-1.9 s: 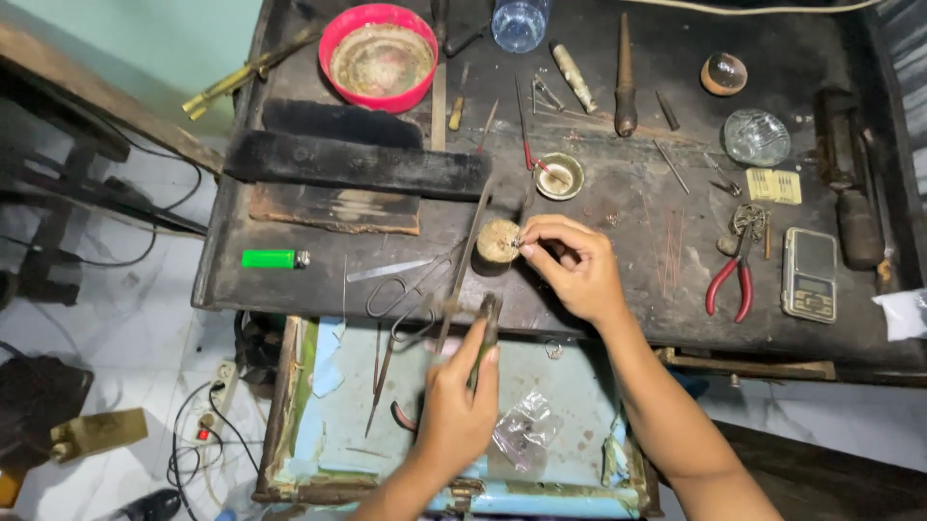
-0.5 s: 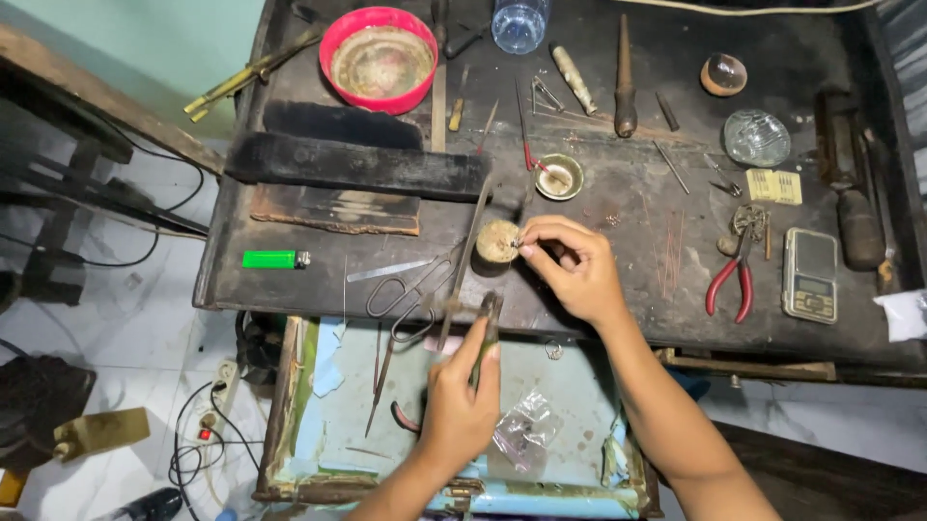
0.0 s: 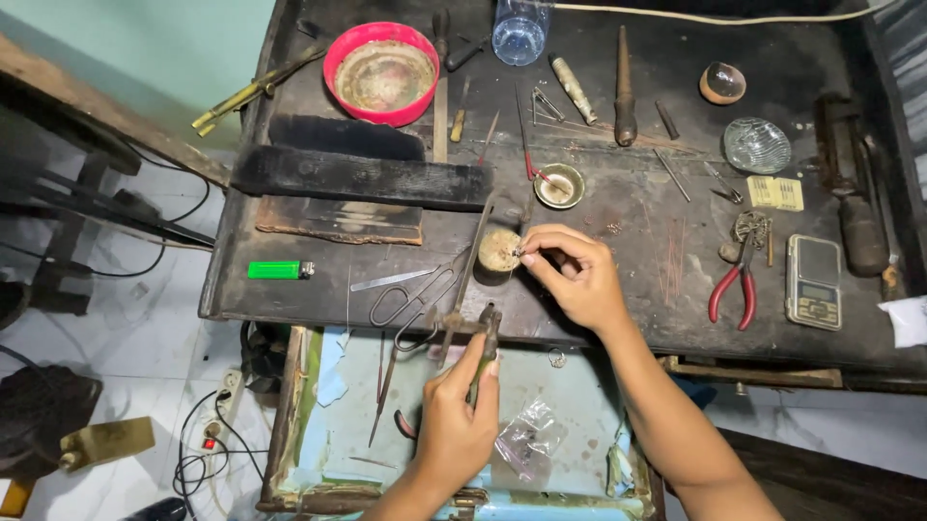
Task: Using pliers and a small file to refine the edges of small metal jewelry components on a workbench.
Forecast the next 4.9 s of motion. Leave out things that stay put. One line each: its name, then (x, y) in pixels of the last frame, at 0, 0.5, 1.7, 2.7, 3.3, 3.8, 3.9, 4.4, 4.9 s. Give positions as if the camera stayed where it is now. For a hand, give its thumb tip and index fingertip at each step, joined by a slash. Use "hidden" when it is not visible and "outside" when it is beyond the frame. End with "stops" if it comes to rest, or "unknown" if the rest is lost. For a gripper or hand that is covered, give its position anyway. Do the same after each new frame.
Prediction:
jeweler's saw with wooden handle: (471, 316) (476, 309) (518, 308) (521, 325) (527, 308) (519, 331) (523, 319) (525, 308) (484, 368)
left hand: (494, 367)/(494, 331) (497, 358)/(486, 321) (498, 349)/(493, 303) (495, 364)/(494, 316) (501, 347)/(499, 299) (492, 375)/(492, 327) (496, 356)/(497, 309) (501, 350)/(498, 302) (472, 427)/(485, 384)

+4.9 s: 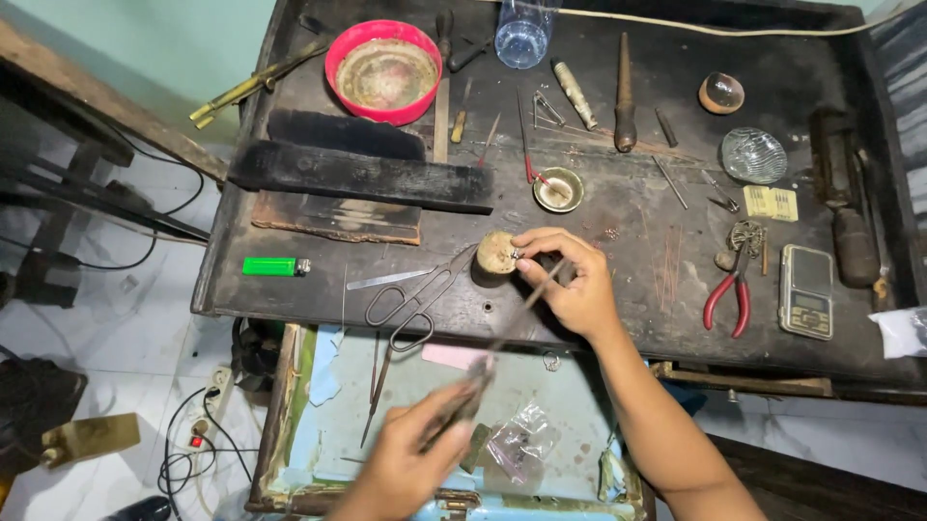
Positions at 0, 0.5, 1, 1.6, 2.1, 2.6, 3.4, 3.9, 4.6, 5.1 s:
jeweler's saw with wooden handle: (481, 370) (366, 413) (358, 407) (360, 403) (354, 403) stops
small metal jewelry piece: (516, 253) (546, 200) hidden hidden hidden (531, 381) (510, 391) (508, 390) (506, 389) (535, 359)
long black rectangular block: (362, 177) (362, 177) (362, 177) (362, 177) (362, 177) (362, 177) (361, 177) (361, 158) (359, 156) (357, 181)
left hand: (467, 430)/(482, 387) (355, 465)/(358, 436) (356, 450)/(361, 425) (356, 444)/(361, 427) (359, 442)/(364, 422) (356, 428)/(355, 403) (348, 192)/(372, 170) (374, 182)/(368, 138) (368, 183)/(363, 138) (367, 205)/(365, 181)
right hand: (518, 263)/(524, 259) (546, 204)/(558, 200) (521, 156)/(512, 150) (520, 154)/(516, 154) (529, 155)/(547, 162) (533, 385)/(548, 390) (510, 397)/(518, 395) (508, 398)/(514, 392) (511, 395)/(512, 387) (542, 370)/(537, 354)

